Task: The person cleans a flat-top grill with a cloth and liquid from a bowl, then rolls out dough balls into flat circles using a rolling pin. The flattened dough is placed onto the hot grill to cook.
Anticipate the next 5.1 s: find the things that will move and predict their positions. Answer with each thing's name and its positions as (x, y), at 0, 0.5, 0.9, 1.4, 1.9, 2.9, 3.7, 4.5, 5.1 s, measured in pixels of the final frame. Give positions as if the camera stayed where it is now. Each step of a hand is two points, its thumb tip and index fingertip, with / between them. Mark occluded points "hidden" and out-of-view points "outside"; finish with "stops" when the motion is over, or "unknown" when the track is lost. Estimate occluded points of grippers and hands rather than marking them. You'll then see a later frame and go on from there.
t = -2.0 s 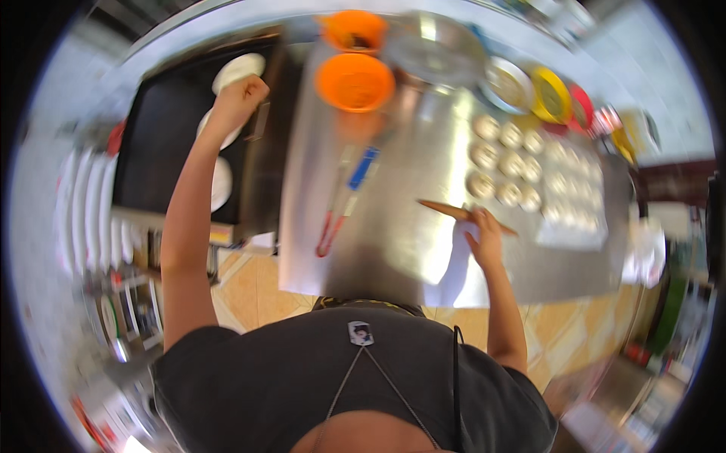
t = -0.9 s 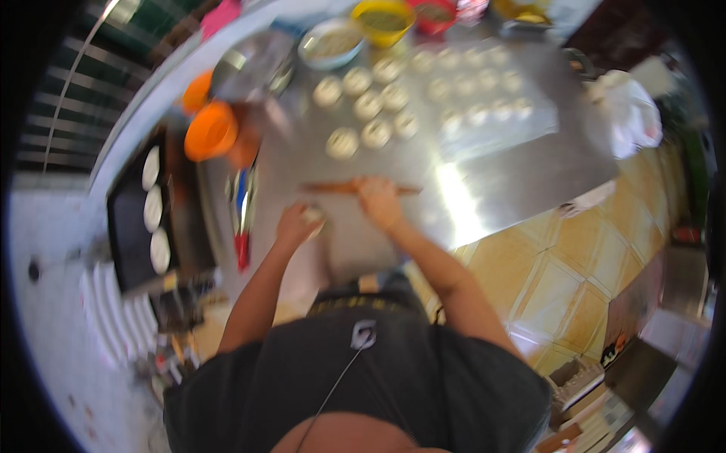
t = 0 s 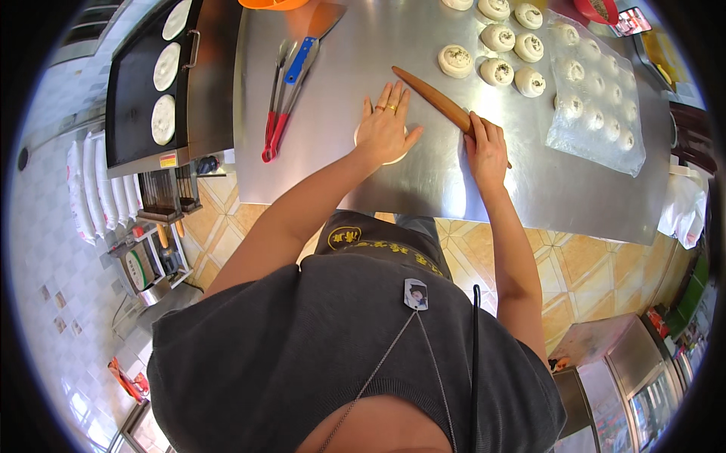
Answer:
tapered wooden rolling pin: (451, 112) (452, 107) (431, 124) (403, 148) (397, 124) (393, 169) (383, 157) (384, 156) (385, 183)
left hand: (419, 124)/(404, 88) (365, 94)/(380, 95) (422, 121)/(409, 86) (370, 118)/(357, 86) (379, 98)/(363, 65) (394, 115)/(380, 112) (358, 132)/(342, 97) (370, 124)/(364, 94) (346, 140)/(335, 134)

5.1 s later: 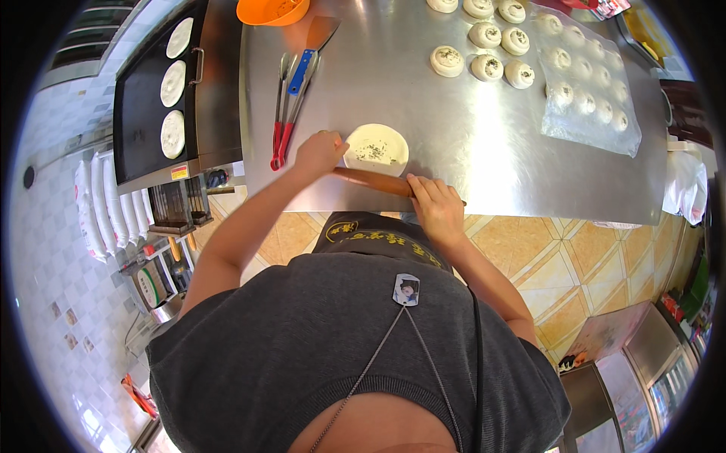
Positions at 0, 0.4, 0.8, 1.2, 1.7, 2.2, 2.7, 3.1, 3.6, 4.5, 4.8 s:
tapered wooden rolling pin: (391, 186) (389, 148) (391, 132) (392, 183) (380, 202) (394, 133) (386, 167) (395, 165) (389, 173) (389, 177) (443, 111)
herb-topped dough piece: (375, 151) (380, 150) (380, 148) (382, 148) (380, 153) (384, 152) (384, 150) stops
left hand: (352, 149)/(341, 143) (368, 121)/(352, 90) (368, 99)/(349, 69) (378, 135)/(373, 116) (358, 139)/(351, 144) (368, 107)/(353, 79) (363, 147)/(353, 113) (373, 147)/(364, 112) (364, 161)/(356, 125) (356, 160)/(345, 126) (369, 125)/(365, 116)
right hand: (417, 199)/(413, 176) (403, 150)/(422, 120) (410, 125)/(436, 96) (419, 191)/(413, 177) (417, 206)/(408, 187) (413, 140)/(433, 111) (397, 181)/(410, 148) (410, 182)/(426, 153) (403, 194)/(415, 164) (410, 189)/(416, 166) (463, 137)/(470, 118)

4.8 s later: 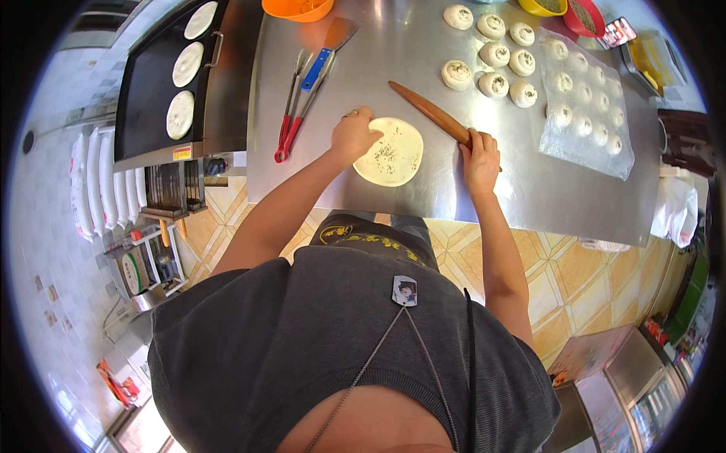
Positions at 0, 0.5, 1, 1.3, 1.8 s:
tapered wooden rolling pin: (445, 121) (415, 111) hidden hidden hidden
herb-topped dough piece: (388, 152) (382, 163) (163, 133) (116, 135) (136, 130)
left hand: (371, 129)/(368, 120) (363, 147)/(361, 139) (143, 154)/(145, 148) (108, 181)/(111, 177) (132, 142)/(134, 136)
right hand: (461, 148)/(469, 130) (389, 140)/(388, 134) (151, 112)/(156, 118) (121, 139)/(116, 135) (143, 126)/(137, 124)

